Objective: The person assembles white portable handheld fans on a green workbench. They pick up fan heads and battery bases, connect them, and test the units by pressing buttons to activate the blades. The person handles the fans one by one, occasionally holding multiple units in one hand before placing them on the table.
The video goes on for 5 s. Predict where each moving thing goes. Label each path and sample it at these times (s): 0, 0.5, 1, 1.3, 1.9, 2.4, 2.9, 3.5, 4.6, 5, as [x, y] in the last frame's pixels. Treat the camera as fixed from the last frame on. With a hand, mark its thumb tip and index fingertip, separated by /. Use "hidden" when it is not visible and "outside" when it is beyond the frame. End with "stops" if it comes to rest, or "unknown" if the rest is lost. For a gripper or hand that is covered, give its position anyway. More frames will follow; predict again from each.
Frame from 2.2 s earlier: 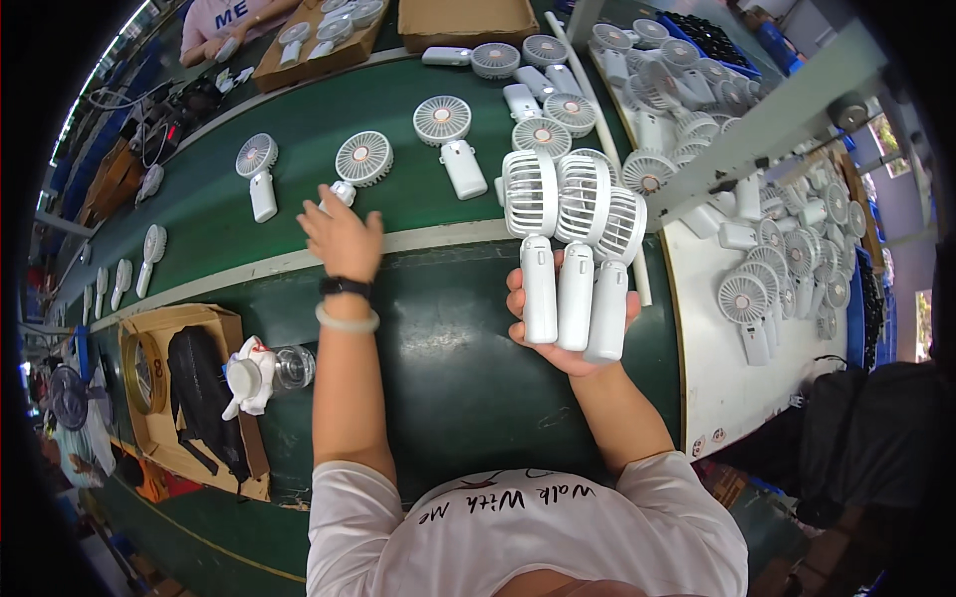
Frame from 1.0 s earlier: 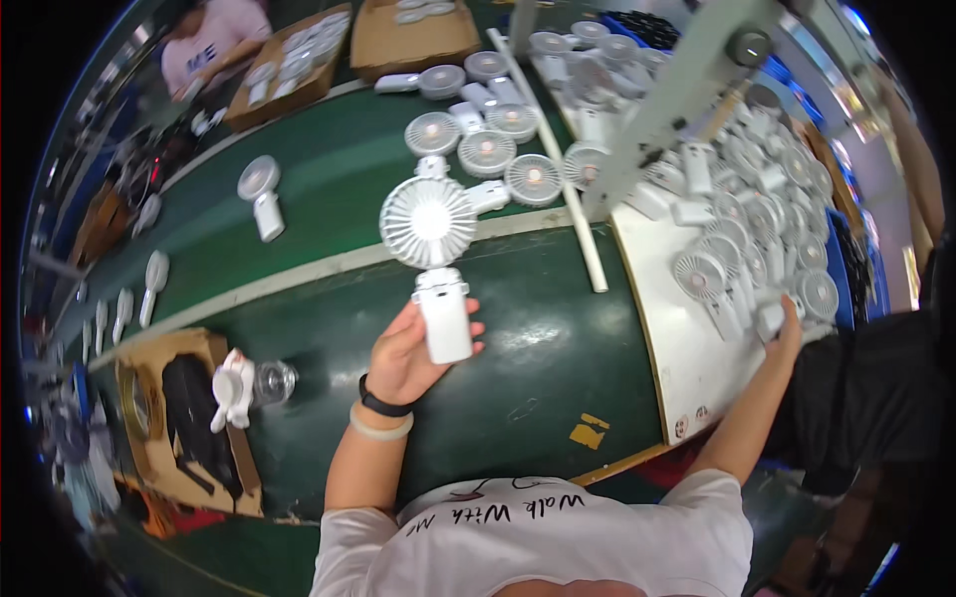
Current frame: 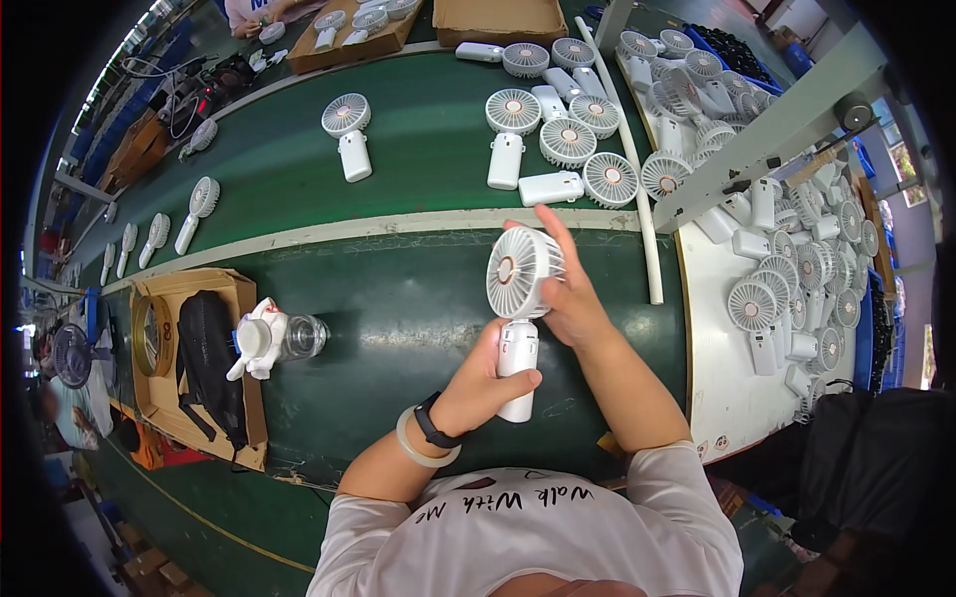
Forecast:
white handheld fan: [521, 318] [540, 400] [480, 264] [456, 198] [448, 207] [427, 221] [405, 245] stops
white handheld fan: [509, 134] [509, 134] [509, 134] [513, 129] [514, 136] [517, 161] [503, 177] [433, 201] stops
white handheld fan: [350, 134] [350, 134] [350, 134] [350, 134] [350, 134] [350, 134] [350, 134] [470, 106] [496, 151] [499, 152]
left hand: [538, 376]/[525, 321] [549, 357]/[545, 322] [486, 309]/[489, 274] [447, 209]/[447, 191] [454, 216]/[447, 188] [446, 235]/[443, 212] [463, 261]/[450, 243] [454, 262]/[444, 220] [445, 267]/[438, 219] [445, 271]/[441, 220]
right hand: [544, 283]/[532, 214] [470, 361]/[465, 330] [530, 186]/[527, 163] [492, 170]/[520, 144] [549, 174]/[503, 151] [532, 184]/[502, 175] [500, 202]/[496, 181] [478, 144]/[493, 126] [502, 191]/[500, 163] [500, 192]/[498, 164]

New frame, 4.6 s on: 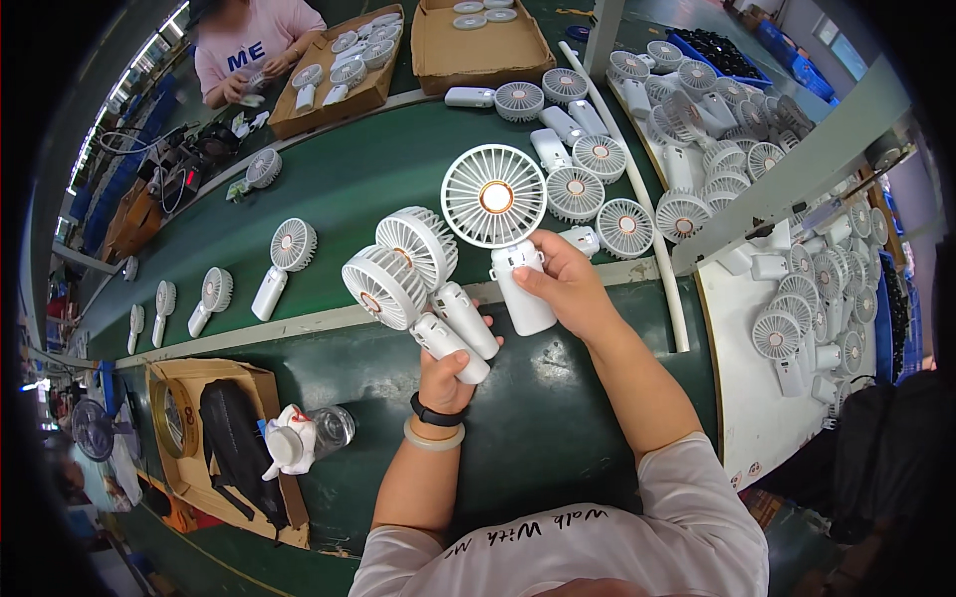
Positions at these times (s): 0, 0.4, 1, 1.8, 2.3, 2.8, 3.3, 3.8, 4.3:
white handheld fan: [415, 315] [415, 318] [418, 320] [595, 305] [831, 311] [772, 238] hidden hidden hidden
white handheld fan: [439, 284] [441, 285] [452, 295] [663, 327] [842, 319] [803, 237] hidden hidden hidden
white handheld fan: [506, 243] [508, 238] [494, 246] [715, 364] [850, 334] [817, 227] hidden hidden hidden
white handheld fan: [602, 236] [602, 236] [602, 236] [602, 236] [590, 235] [535, 314] [497, 311] [491, 313] [482, 311]
white handheld fan: [565, 176] [565, 176] [565, 176] [565, 176] [565, 176] [565, 176] [565, 176] [494, 205] [522, 221]
left hand: [466, 354]/[451, 297] [467, 358]/[454, 299] [464, 372]/[470, 299] [540, 330]/[529, 289] [573, 279]/[568, 248] [559, 392]/[554, 324] [507, 337]/[501, 303] [503, 338]/[487, 301] [497, 336]/[482, 299]
right hand: [515, 270]/[508, 235] [513, 269]/[506, 235] [499, 289]/[511, 249] [729, 350]/[658, 341] [847, 323]/[833, 310] [826, 241]/[814, 248] [666, 302]/[664, 280] [517, 262]/[519, 219] [546, 244]/[536, 223]

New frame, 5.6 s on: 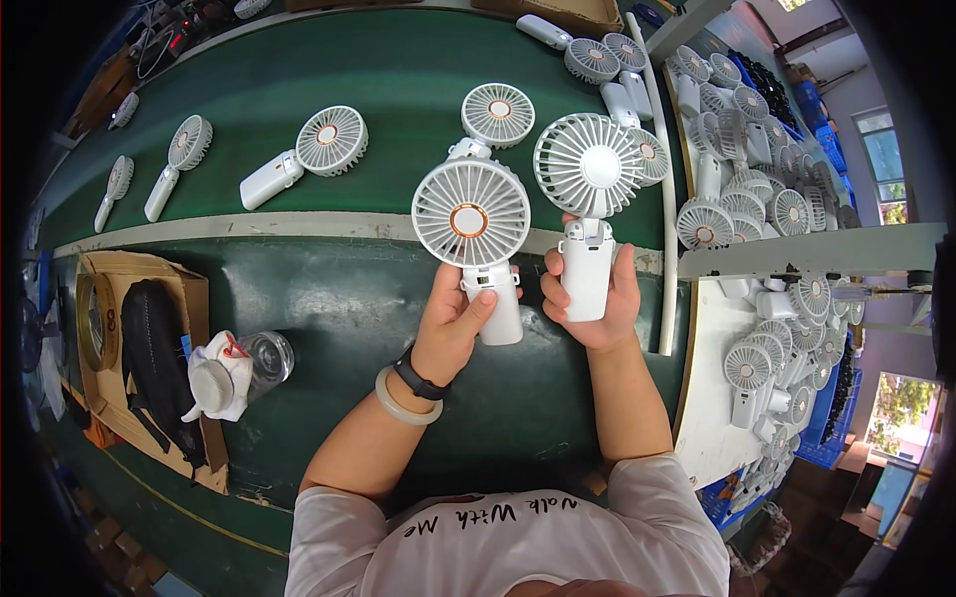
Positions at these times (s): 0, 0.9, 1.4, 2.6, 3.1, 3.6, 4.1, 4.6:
white handheld fan: [481, 260] [477, 253] [455, 244] [461, 254] [444, 258] [447, 259] [469, 277] [451, 284]
white handheld fan: [587, 218] [582, 225] [569, 231] [503, 233] [484, 228] [482, 228] [508, 238] [499, 260]
white handheld fan: [482, 139] [482, 139] [482, 139] [482, 139] [611, 202] [574, 237] [577, 238] [556, 232]
left hand: [492, 291]/[489, 249] [490, 290]/[480, 245] [510, 306]/[470, 245] [488, 316]/[498, 255] [493, 317]/[481, 252] [491, 320]/[478, 253] [513, 344]/[502, 265] [497, 367]/[514, 276]
right hand: [633, 241]/[565, 214] [596, 259]/[569, 227] [558, 262]/[559, 227] [525, 267]/[525, 231] [578, 262]/[581, 210] [563, 264]/[553, 239] [560, 264]/[555, 238] [510, 354]/[553, 234]

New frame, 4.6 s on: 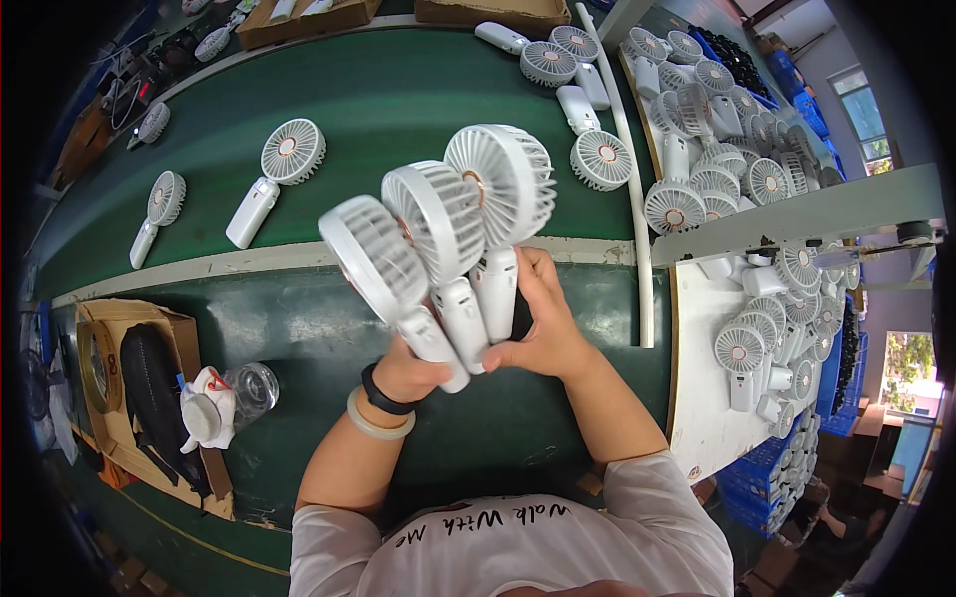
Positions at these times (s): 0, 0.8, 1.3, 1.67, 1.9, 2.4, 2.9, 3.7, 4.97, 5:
white handheld fan: [402, 303] [493, 245] [704, 384] [694, 336] [699, 310] [708, 304] [711, 319] stops
white handheld fan: [450, 273] [542, 248] [740, 347] [719, 330] [723, 301] [731, 297] [736, 307] [736, 307] hidden hidden
white handheld fan: [499, 239] [592, 273] [770, 368] [754, 328] [755, 296] [757, 287] [757, 294] [757, 294] hidden hidden
white handheld fan: [543, 190] [543, 190] [543, 190] [543, 190] [543, 190] [543, 190] [543, 190] [549, 198] [418, 297] [417, 296]
white handheld fan: [278, 178] [278, 178] [278, 178] [278, 178] [278, 178] [278, 178] [278, 178] [278, 178] [475, 175] [475, 169]
left hand: [461, 378]/[475, 286] [481, 323]/[476, 287] [472, 318]/[477, 292] [467, 318]/[472, 293] [466, 318]/[472, 294] [469, 317]/[475, 293] [474, 319]/[481, 297] [483, 223]/[502, 178] [446, 323]/[444, 286] [446, 321]/[444, 285]
right hand: [477, 364]/[507, 239] [620, 268]/[520, 249] [685, 392]/[725, 365] [690, 355]/[726, 333] [694, 328]/[728, 305] [704, 323]/[740, 300] [557, 268]/[558, 256] [528, 275]/[524, 262] [470, 209]/[467, 186] [461, 210]/[458, 187]

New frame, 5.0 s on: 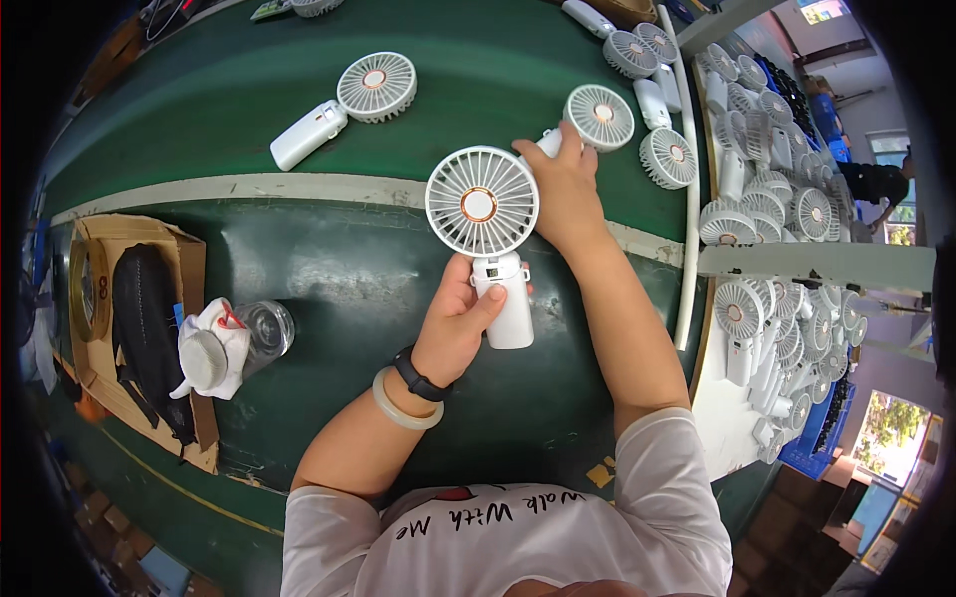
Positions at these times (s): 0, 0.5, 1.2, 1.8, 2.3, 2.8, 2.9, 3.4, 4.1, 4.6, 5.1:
white handheld fan: [490, 252] [497, 260] [477, 252] [460, 260] [455, 264] [462, 268] [458, 269] [469, 267] [441, 252] stops
white handheld fan: [572, 134] [600, 154] [635, 239] [643, 255] [643, 256] [643, 254] [647, 254] [587, 269] [531, 236] [529, 233] [536, 236]
white handheld fan: [347, 109] [347, 109] [347, 109] [347, 109] [347, 109] [347, 109] [347, 109] [347, 109] [564, 139] [610, 131] [594, 236]
left hand: [503, 286]/[501, 247] [504, 295]/[507, 251] [501, 293]/[493, 250] [519, 336]/[509, 290] [513, 331]/[503, 264] [517, 342]/[513, 262] [516, 343]/[512, 263] [520, 343]/[516, 249] [507, 319]/[481, 236] [505, 318]/[481, 236] [504, 317]/[488, 249]
right hand: [523, 174]/[526, 151] [609, 186]/[583, 162] [629, 248]/[578, 231] [577, 265]/[565, 237] [571, 267]/[561, 238] [573, 261]/[564, 235] [576, 260]/[568, 233] [540, 288]/[527, 248] [481, 204]/[488, 168] [587, 170]/[618, 140] [553, 270]/[554, 230]

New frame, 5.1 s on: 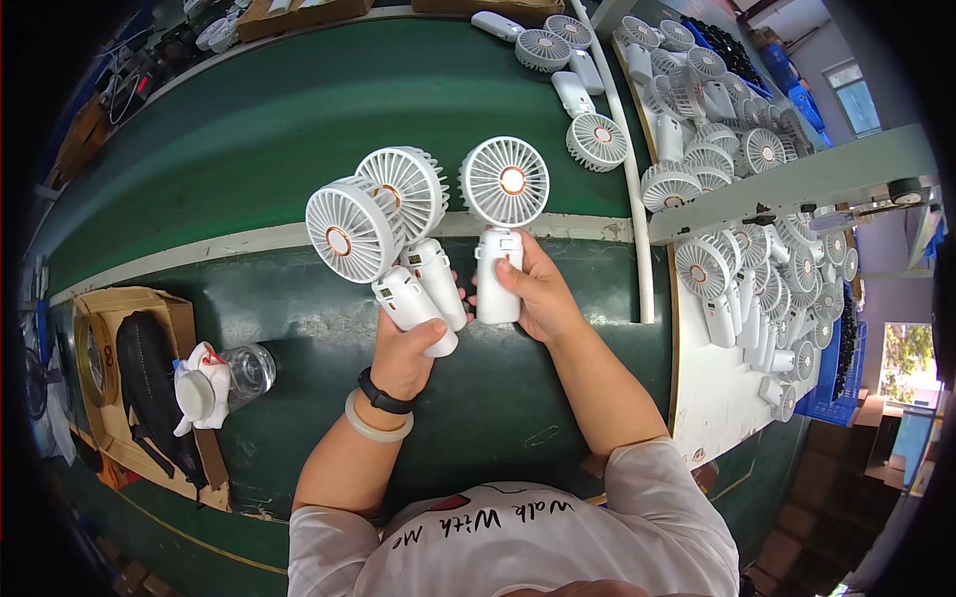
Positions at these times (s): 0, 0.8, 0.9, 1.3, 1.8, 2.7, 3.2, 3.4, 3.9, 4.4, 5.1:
white handheld fan: [382, 273] [381, 273] [383, 273] [386, 277] [431, 310] [449, 251] [448, 250] [448, 251] [448, 250] [450, 247] [671, 325]
white handheld fan: [417, 239] [418, 239] [419, 240] [424, 242] [455, 251] [495, 252] [494, 250] [494, 251] [493, 248] [494, 245] [696, 338]
white handheld fan: [502, 228] [503, 241] [505, 239] [512, 239] [460, 184] [540, 261] [537, 255] [537, 256] [537, 252] [537, 253] [740, 378]
left hand: [447, 322]/[428, 264] [445, 324]/[420, 260] [445, 326]/[423, 261] [449, 328]/[427, 263] [487, 360]/[479, 291] [476, 342]/[436, 252] [482, 345]/[437, 250] [483, 346]/[438, 250] [483, 340]/[438, 249] [477, 330]/[440, 250] [462, 302]/[462, 275]
right hand: [492, 271]/[492, 234] [493, 272]/[490, 239] [493, 272]/[492, 237] [496, 270]/[494, 235] [466, 343]/[480, 240] unknown

